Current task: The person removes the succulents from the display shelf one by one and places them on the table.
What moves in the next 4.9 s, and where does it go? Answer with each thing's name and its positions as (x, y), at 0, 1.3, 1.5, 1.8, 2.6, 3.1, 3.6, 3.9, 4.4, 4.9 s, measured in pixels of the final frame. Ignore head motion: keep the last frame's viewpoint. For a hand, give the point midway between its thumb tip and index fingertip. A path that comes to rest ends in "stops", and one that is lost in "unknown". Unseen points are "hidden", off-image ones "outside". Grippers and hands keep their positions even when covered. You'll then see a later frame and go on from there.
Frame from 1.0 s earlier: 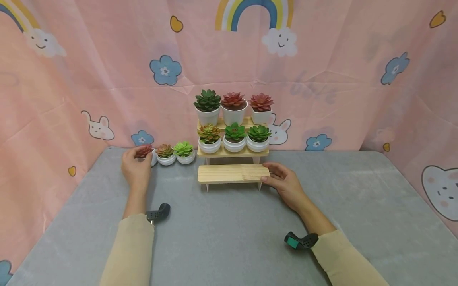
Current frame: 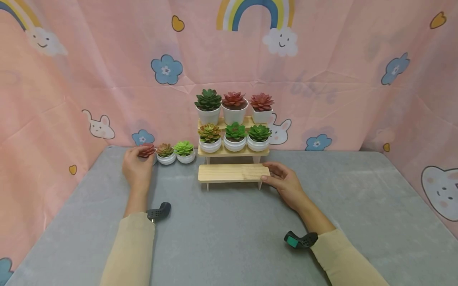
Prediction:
left hand: (158, 150) (180, 128) (195, 126) (215, 129) (222, 137) stops

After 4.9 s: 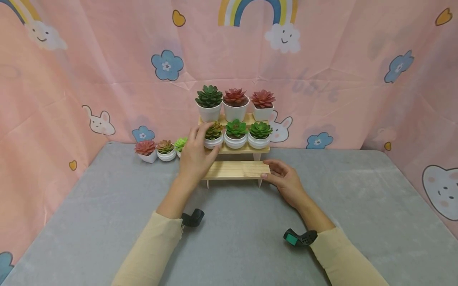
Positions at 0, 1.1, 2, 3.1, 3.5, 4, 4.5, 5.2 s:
yellow-green succulent in round white pot: (213, 136) (210, 137) (189, 125) (185, 142) (171, 140) (179, 147) (188, 155) (188, 161)
left hand: (224, 134) (221, 135) (200, 124) (197, 139) (182, 138) (190, 146) (200, 153) (199, 160)

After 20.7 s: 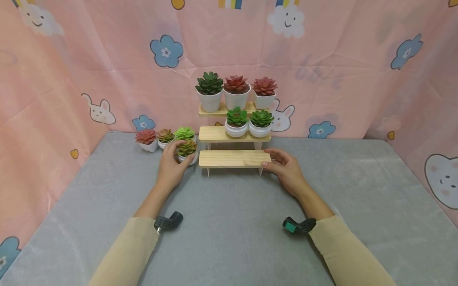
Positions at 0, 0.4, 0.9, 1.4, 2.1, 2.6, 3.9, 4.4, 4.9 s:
green succulent in round white pot: (236, 122) (236, 122) (236, 122) (236, 122) (236, 122) (236, 122) (237, 124) (216, 121) (165, 127)
left hand: (198, 148) (198, 148) (197, 147) (197, 148) (198, 147) (198, 147) (248, 121) (226, 121) (177, 126)

